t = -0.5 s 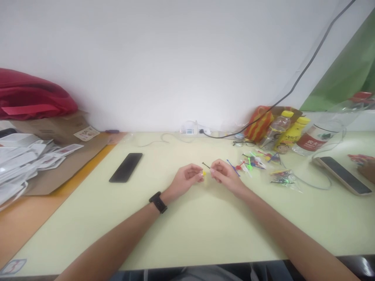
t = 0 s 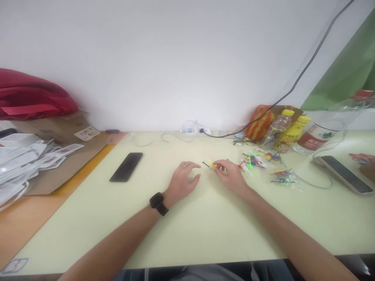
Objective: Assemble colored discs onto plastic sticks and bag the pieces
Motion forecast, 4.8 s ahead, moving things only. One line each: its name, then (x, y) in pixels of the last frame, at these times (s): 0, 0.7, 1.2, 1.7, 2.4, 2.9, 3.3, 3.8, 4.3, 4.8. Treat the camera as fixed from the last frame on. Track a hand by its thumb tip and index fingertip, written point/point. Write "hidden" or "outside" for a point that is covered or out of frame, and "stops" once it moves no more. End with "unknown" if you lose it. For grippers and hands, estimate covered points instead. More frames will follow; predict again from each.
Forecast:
black plastic arrow stick: (209, 166) (211, 168) (213, 161) (208, 170) (208, 174) stops
black plastic disc: hidden (192, 171) (191, 167) (198, 172) (201, 174) (200, 175) (201, 176) (203, 172) stops
yellow disc and stick spinner: (214, 166) hidden hidden (226, 164) stops
left hand: (198, 176)/(202, 169) (197, 173)/(196, 171) (198, 168)/(192, 167) (205, 180)/(202, 172) (205, 179)/(206, 175) (203, 180)/(206, 177) (203, 179)/(204, 177) (204, 175)/(203, 170) (204, 174)/(203, 171) (204, 176)/(204, 173)
right hand: (214, 167)/(213, 166) (214, 171)/(210, 169) (217, 165)/(216, 167) (207, 172)/(205, 173) (205, 176)/(205, 174) (206, 177)/(204, 176) (207, 174)/(206, 174) (212, 169)/(207, 165) (212, 168)/(216, 180) (207, 175)/(206, 169)

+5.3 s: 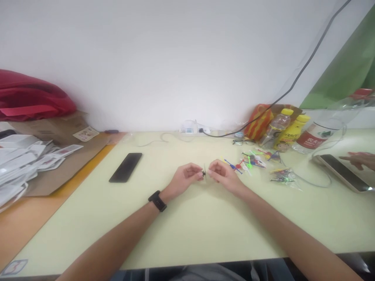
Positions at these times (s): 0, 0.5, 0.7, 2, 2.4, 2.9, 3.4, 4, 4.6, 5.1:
black plastic arrow stick: (205, 173) (205, 175) (205, 173) (210, 175) (206, 185) (199, 198) (198, 188) (196, 188) (195, 189) (192, 188)
black plastic disc: (204, 173) (204, 174) (203, 173) (209, 175) (204, 181) hidden hidden hidden hidden hidden
yellow disc and stick spinner: (225, 164) (225, 164) (225, 164) (225, 164) (206, 177) (197, 187) (195, 178) (196, 181) (202, 185) (195, 185)
blue disc and stick spinner: (232, 166) (232, 166) (232, 166) (232, 167) (213, 176) (210, 191) (209, 184) (210, 190) (210, 186) (209, 186)
red disc and stick spinner: (238, 165) (238, 165) (238, 165) hidden hidden (201, 183) (213, 184) (209, 185) (205, 185) (203, 186)
green disc and stick spinner: (248, 163) (248, 163) (248, 163) hidden (212, 161) (210, 172) (203, 178) (200, 181) (197, 184) (199, 179)
white disc and stick spinner: (244, 166) (244, 166) (244, 166) hidden hidden hidden hidden hidden (216, 184) (215, 185)
left hand: (204, 175)/(203, 172) (203, 175)/(203, 172) (204, 175)/(203, 172) (204, 179)/(205, 174) (209, 184)/(203, 162) (210, 189)/(211, 175) (202, 175)/(202, 176) (209, 185)/(205, 182) (210, 195)/(212, 181) (209, 196)/(209, 173)
right hand: (209, 172)/(211, 172) (210, 173)/(210, 156) (214, 167)/(220, 185) (235, 161)/(239, 159) (210, 181)/(203, 175) (208, 183)/(205, 167) (205, 189)/(198, 178) (205, 182)/(204, 184) (220, 146)/(220, 145) (227, 128)/(228, 127)

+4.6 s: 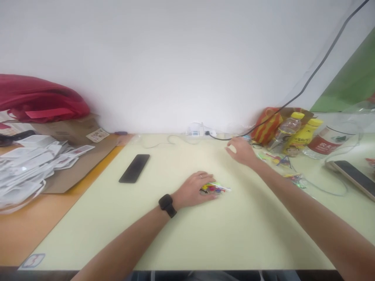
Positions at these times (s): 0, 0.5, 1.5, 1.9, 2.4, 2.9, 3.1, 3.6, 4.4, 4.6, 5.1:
clear plastic bag: hidden (233, 130) (211, 151) (210, 145) (208, 152) (208, 153) (208, 153) (213, 150) (213, 152) (213, 153) (196, 148)
left hand: (219, 199)/(220, 185) (218, 200)/(217, 176) (196, 144)/(197, 148) (208, 153)/(207, 157) (195, 155)/(195, 159) (195, 149)/(195, 156) (198, 148)/(196, 155) (201, 149)/(202, 145) (218, 167)/(219, 134) (212, 163)/(221, 136) (193, 159)/(192, 141)
right hand: (227, 149)/(228, 149) (234, 131)/(235, 130) (228, 153)/(229, 152) (215, 146)/(219, 144) (223, 132)/(223, 128) (221, 137)/(224, 146) (222, 139)/(219, 145) (225, 138)/(215, 144) (221, 133)/(205, 148) (219, 133)/(205, 152) (207, 177)/(207, 173)

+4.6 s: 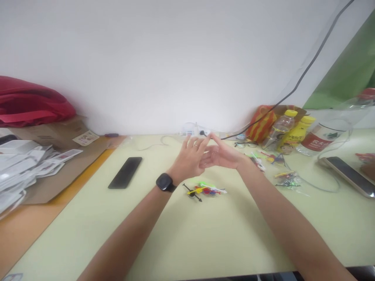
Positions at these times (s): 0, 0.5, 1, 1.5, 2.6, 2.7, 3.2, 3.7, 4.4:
black plastic arrow stick: (192, 193) (192, 193) (192, 193) (192, 193) (192, 193) (192, 193) (191, 191) (220, 129) (203, 146)
black plastic disc: (192, 194) (192, 194) (192, 194) (192, 194) (192, 194) (192, 194) (191, 192) (219, 129) (203, 146)
yellow disc and stick spinner: (199, 190) (199, 190) (199, 190) (199, 190) (199, 190) (199, 190) (210, 162) (224, 128) (206, 150)
red disc and stick spinner: (206, 190) (206, 190) (206, 190) (206, 190) (206, 190) (206, 190) (211, 196) (212, 146) (198, 153)
green disc and stick spinner: (202, 185) (202, 185) (204, 172) (223, 138) (189, 152) (188, 152) (187, 153) (190, 157) hidden
white disc and stick spinner: (219, 190) (219, 190) (217, 186) (221, 150) hidden hidden hidden hidden hidden
clear plastic bag: (205, 155) (190, 150) (191, 151) (192, 153) (195, 148) (190, 150) (189, 149) (192, 152) (198, 150)
left hand: (205, 165)/(213, 137) (186, 161)/(185, 142) (187, 162)/(187, 142) (192, 165)/(196, 150) (191, 157)/(198, 145) (188, 156)/(195, 145) (188, 158)/(195, 145) (191, 163)/(199, 149) (198, 163)/(205, 154)
right hand: (211, 134)/(197, 154) (201, 180)/(200, 176) (210, 180)/(209, 178) (222, 139)/(223, 140) (208, 145)/(214, 151) (204, 163)/(207, 165) (194, 197)/(197, 194) (218, 134)/(217, 135) (207, 141)/(208, 143)

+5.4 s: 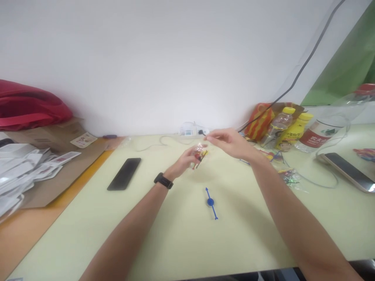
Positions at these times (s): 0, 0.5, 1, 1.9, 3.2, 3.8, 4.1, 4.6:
black plastic arrow stick: (200, 158) (192, 155) hidden hidden (199, 166) (199, 157) hidden hidden
yellow disc and stick spinner: (203, 155) (198, 155) (195, 154) hidden (197, 169) (195, 160) (193, 155) (191, 147)
blue disc and stick spinner: (210, 202) (210, 202) (198, 170) (208, 157) (198, 163) (198, 160) (195, 146) (195, 143)
red disc and stick spinner: (197, 156) hidden hidden hidden (195, 159) (195, 160) (191, 149) (194, 152)
green disc and stick spinner: hidden hidden hidden hidden (193, 170) (193, 166) (191, 156) (190, 151)
clear plastic bag: (199, 152) (190, 146) (194, 151) (206, 160) (199, 159) (196, 157) (193, 148) (193, 142)
left hand: (200, 162)/(208, 149) (195, 149)/(190, 147) (207, 164)/(204, 154) (211, 164)/(210, 152) (198, 153)/(193, 156) (197, 149)/(197, 151) (190, 138)/(189, 140) (188, 137)/(187, 138)
right hand: (207, 141)/(205, 144) (208, 187)/(208, 185) (203, 160)/(201, 160) (212, 145)/(211, 146) (213, 149)/(216, 151) (209, 148)/(206, 139) (203, 161)/(200, 161) (202, 155)/(200, 159)

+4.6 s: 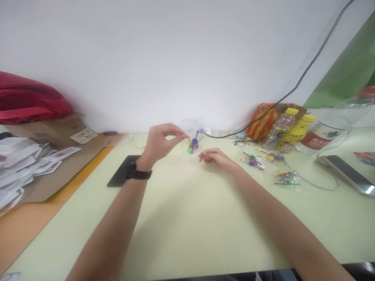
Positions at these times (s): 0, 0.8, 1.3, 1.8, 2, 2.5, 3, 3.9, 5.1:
black plastic arrow stick: hidden hidden (211, 145) (205, 159) (213, 161) (201, 160) (205, 162) (205, 156) (205, 157)
black plastic disc: hidden hidden hidden (205, 160) (213, 163) (200, 161) (204, 163) (204, 157) (205, 159)
yellow disc and stick spinner: (192, 145) (200, 149) (205, 151) (201, 160) (208, 164) (196, 160) (200, 163) (200, 156) (199, 159)
blue disc and stick spinner: (195, 141) (204, 153) (206, 144) (195, 160) (203, 164) (193, 159) (195, 161) (196, 156) (196, 156)
red disc and stick spinner: (194, 151) (199, 156) (201, 145) (192, 156) (198, 160) (189, 154) (193, 157) (192, 153) (192, 152)
green disc and stick spinner: (190, 150) (197, 160) (194, 160) (191, 160) (198, 165) (187, 157) (191, 162) (191, 157) (190, 157)
clear plastic bag: (194, 140) (200, 150) (204, 140) (199, 153) (205, 157) (196, 153) (199, 158) (199, 152) (199, 153)
left hand: (189, 136)/(187, 136) (194, 147)/(191, 146) (189, 134)/(189, 118) (196, 148)/(196, 134) (195, 152)/(194, 145) (193, 143)/(193, 137) (189, 145)/(190, 143) (190, 144)/(190, 141) (187, 141)/(188, 139)
right hand: (202, 153)/(200, 158) (211, 141)/(210, 146) (213, 137)/(209, 140) (208, 145)/(207, 150) (208, 143)/(207, 147) (206, 143)/(207, 142) (210, 142)/(208, 142) (208, 141)/(207, 139) (209, 140)/(207, 138)

